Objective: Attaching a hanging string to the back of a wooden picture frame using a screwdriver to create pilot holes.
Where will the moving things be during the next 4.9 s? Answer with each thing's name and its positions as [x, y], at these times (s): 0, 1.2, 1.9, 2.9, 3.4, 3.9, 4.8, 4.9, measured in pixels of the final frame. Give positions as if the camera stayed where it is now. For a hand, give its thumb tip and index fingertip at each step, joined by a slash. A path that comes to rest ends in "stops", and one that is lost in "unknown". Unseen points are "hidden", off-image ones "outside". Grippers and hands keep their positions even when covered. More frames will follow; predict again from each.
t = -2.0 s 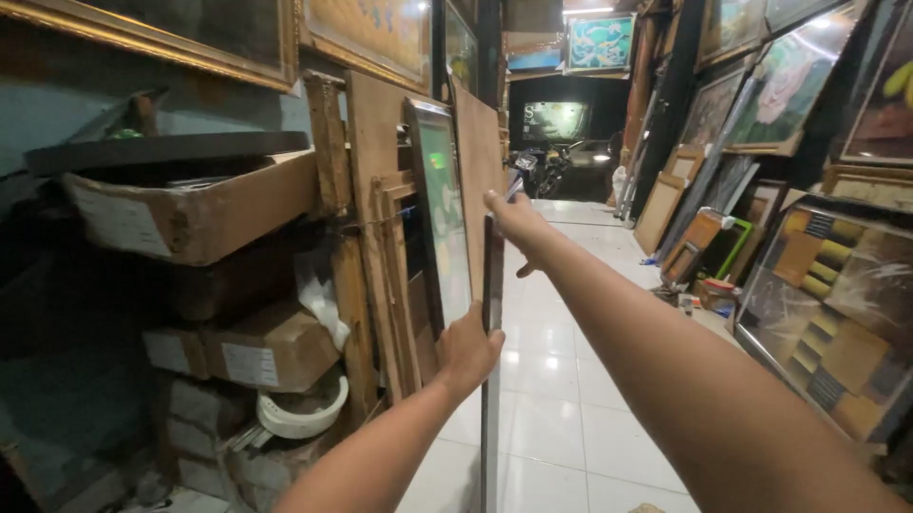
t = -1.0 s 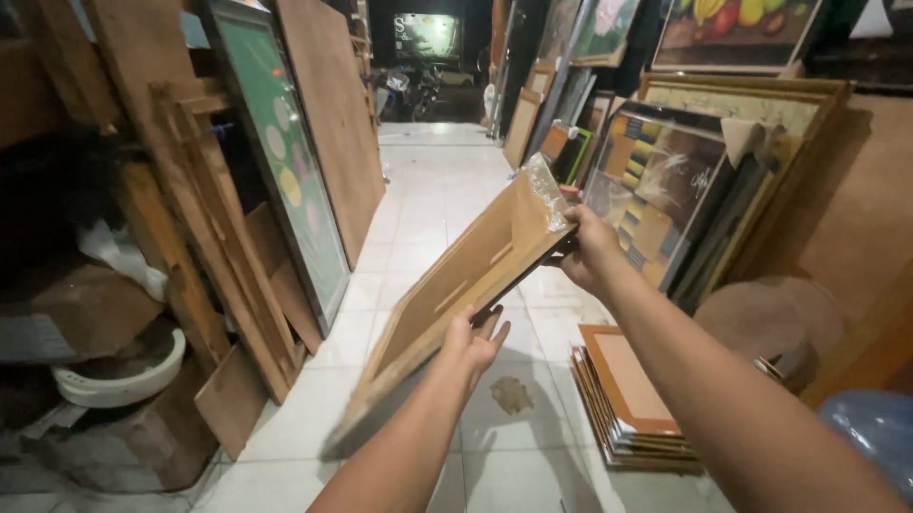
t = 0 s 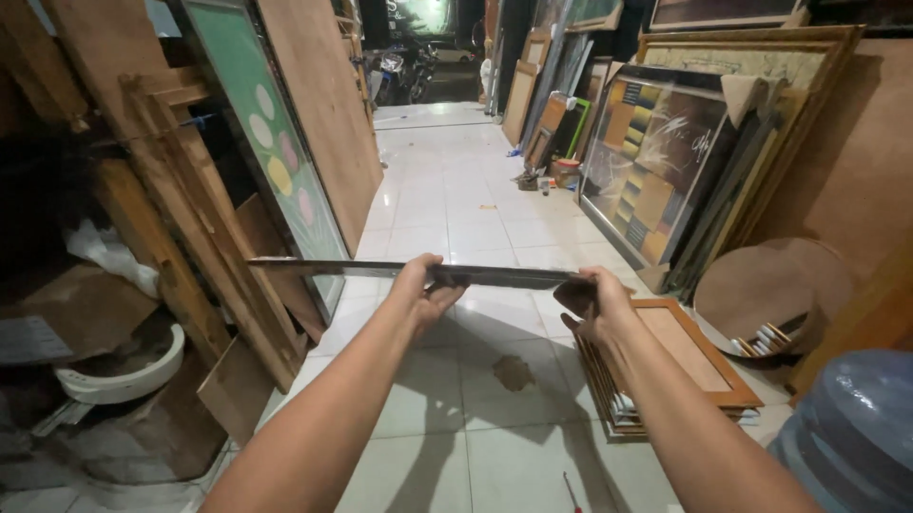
large plastic-wrapped wooden picture frame: [428, 274] [464, 313] [432, 368] [448, 384] [445, 384] [448, 382] [468, 381] [467, 384]
stack of small orange picture frames: [673, 368] [673, 368] [673, 368] [673, 368] [654, 363] [663, 361] [645, 367] [645, 367]
left hand: [441, 255]/[437, 269] [338, 320]/[356, 322] [346, 477]/[358, 464] outside/[370, 505] outside outside/[352, 512] outside/[371, 509] outside
right hand: [579, 273]/[576, 281] [403, 341]/[441, 354] [378, 452]/[379, 471] [616, 487]/[617, 486] [668, 442]/[629, 426] [693, 454]/[667, 448] [645, 437]/[641, 482] [648, 444]/[647, 491]

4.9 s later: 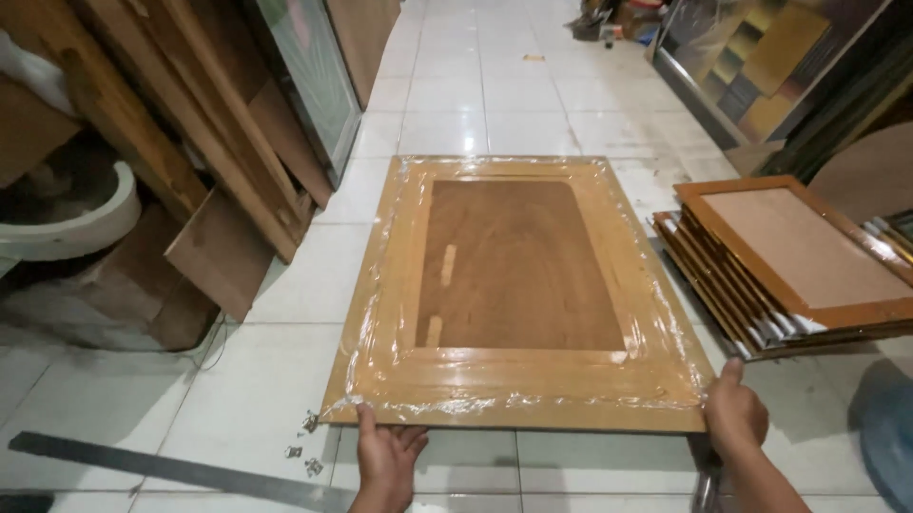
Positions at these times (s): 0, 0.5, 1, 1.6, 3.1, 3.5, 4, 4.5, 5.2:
large plastic-wrapped wooden picture frame: [514, 266] [515, 271] [513, 273] [514, 272] [520, 287] stops
small metal D-ring hanger: hidden hidden hidden hidden [326, 414] [331, 416] [320, 409] [401, 430] [513, 496]
left hand: [356, 406]/[390, 404] [373, 401]/[382, 408] [409, 408]/[424, 426] [340, 408]/[323, 402] [307, 427]/[327, 421] [313, 419]/[329, 414] [309, 413]/[311, 416] [411, 435]/[404, 427] [511, 499]/[507, 496]
right hand: [740, 358]/[718, 404] [722, 364]/[716, 385] [667, 396]/[668, 378] [710, 408]/[711, 411] [538, 417]/[529, 391] [368, 461]/[357, 442] [335, 436]/[342, 433] [477, 450]/[504, 469] [529, 486]/[531, 498]

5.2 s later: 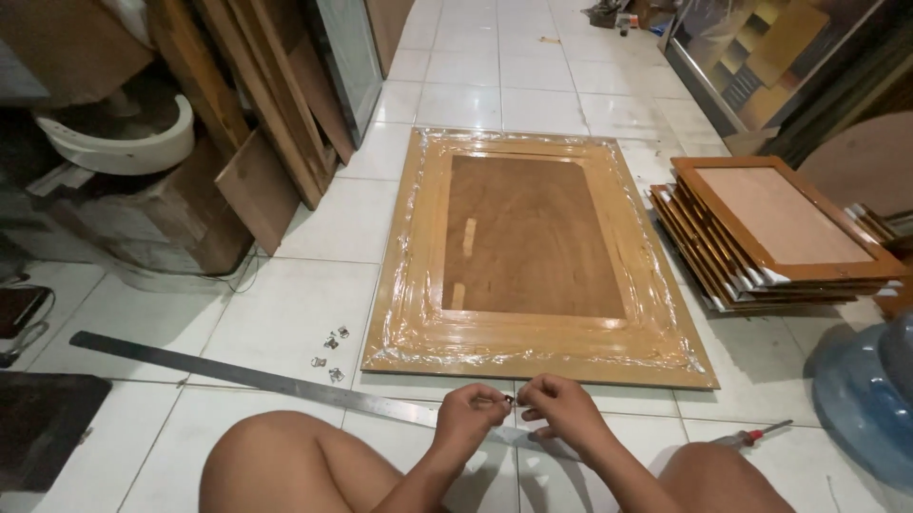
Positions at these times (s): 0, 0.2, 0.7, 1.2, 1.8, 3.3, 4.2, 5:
large plastic-wrapped wooden picture frame: [528, 237] [528, 237] [528, 237] [528, 237] [527, 237] [526, 260] [507, 245] [507, 245]
red-collared screwdriver: [750, 436] [750, 436] [750, 436] [748, 418] [676, 309] [684, 287] [327, 217] [352, 202]
small metal D-ring hanger: [509, 402] [510, 401] [510, 407] [569, 390] [418, 325] [373, 292] [386, 285] [410, 267]
left hand: [507, 406]/[504, 404] [509, 406]/[505, 403] [512, 414]/[506, 409] [568, 385]/[568, 389] [415, 318]/[420, 327] [370, 292]/[373, 293] [380, 289]/[387, 295] [408, 274]/[412, 270]
right hand: [524, 392]/[525, 402] [519, 401]/[519, 409] [509, 403]/[520, 403] [677, 417]/[676, 435] [665, 357]/[697, 339] [691, 332]/[687, 328] [395, 292]/[415, 306] [465, 264]/[465, 247]

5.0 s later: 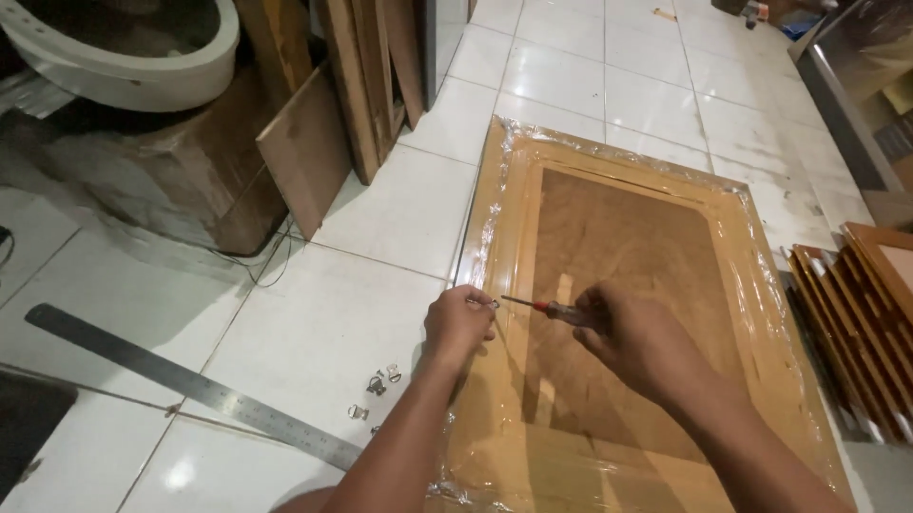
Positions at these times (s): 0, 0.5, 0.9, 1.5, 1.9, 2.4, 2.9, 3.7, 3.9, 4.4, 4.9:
red-collared screwdriver: [549, 309] [542, 303] [548, 315] [538, 301] [537, 298] [534, 299] [507, 297] [515, 292] [523, 294] [516, 297] [523, 299]
small metal D-ring hanger: [492, 304] [434, 274] [496, 308] [496, 315] stops
left hand: [490, 315]/[493, 306] [436, 282]/[431, 270] [490, 316]/[497, 312] [494, 316]/[499, 316] [495, 317]/[499, 320] [493, 315]/[498, 318] [485, 315]/[493, 318] [477, 374]/[492, 336] [497, 383]/[500, 340] [524, 411]/[519, 350] [531, 411]/[521, 348]
right hand: [586, 335]/[584, 305] [563, 309]/[554, 288] [570, 319]/[558, 298] [560, 304]/[545, 287] [558, 303]/[544, 285] [554, 304]/[541, 291] [522, 296]/[516, 299] [528, 276]/[525, 295] [538, 266]/[554, 274] [525, 281]/[520, 298] [557, 294]/[526, 293]

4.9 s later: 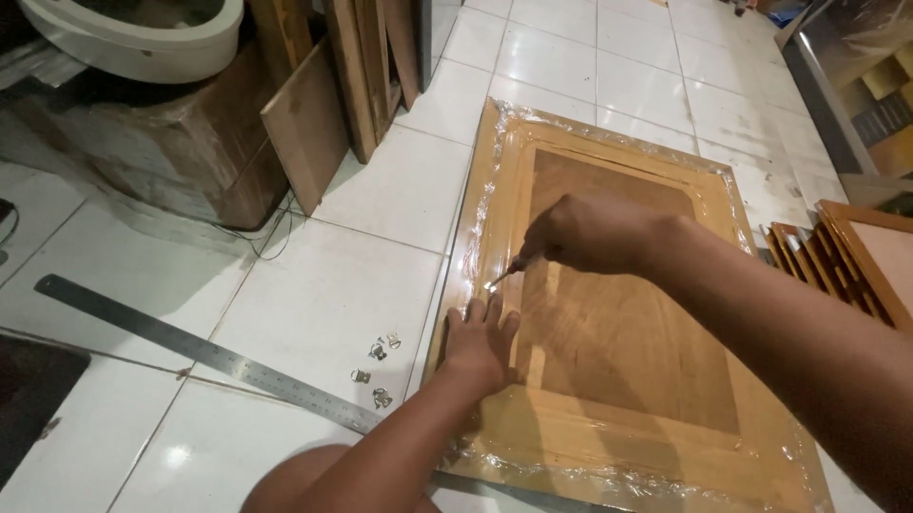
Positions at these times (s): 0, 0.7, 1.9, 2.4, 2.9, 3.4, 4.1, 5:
right hand: [548, 259]/[519, 260] [549, 264]/[517, 265] [528, 244]/[516, 213] [545, 261]/[551, 248] [525, 241]/[510, 245] [544, 251]/[519, 254] [536, 249]/[511, 254] [513, 249]/[513, 261]

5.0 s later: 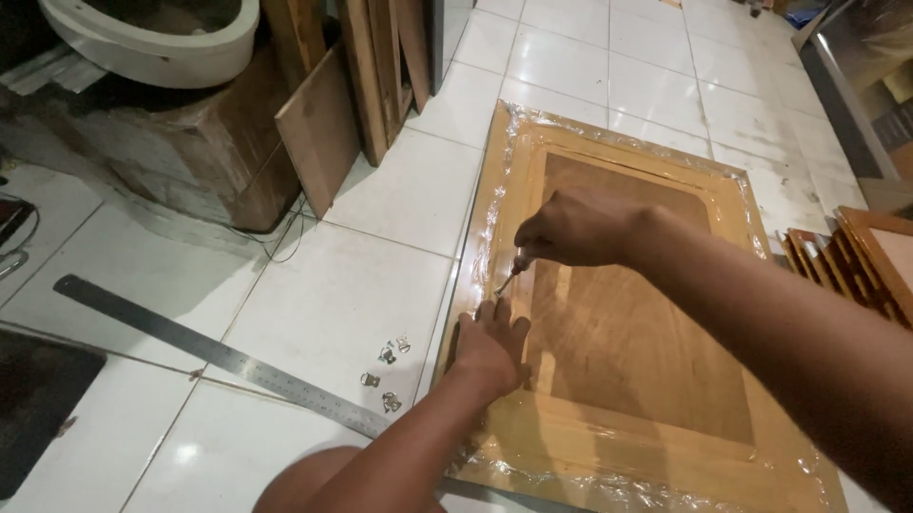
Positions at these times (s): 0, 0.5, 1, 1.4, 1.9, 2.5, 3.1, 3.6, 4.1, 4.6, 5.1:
right hand: [524, 252]/[524, 265] [554, 253]/[532, 253] [521, 241]/[530, 251] [528, 258]/[524, 260] [548, 256]/[529, 260] [534, 258]/[542, 226] [504, 254]/[518, 255] [513, 261]/[517, 257] [555, 258]/[525, 258] [534, 236]/[543, 225] [529, 251]/[524, 252]

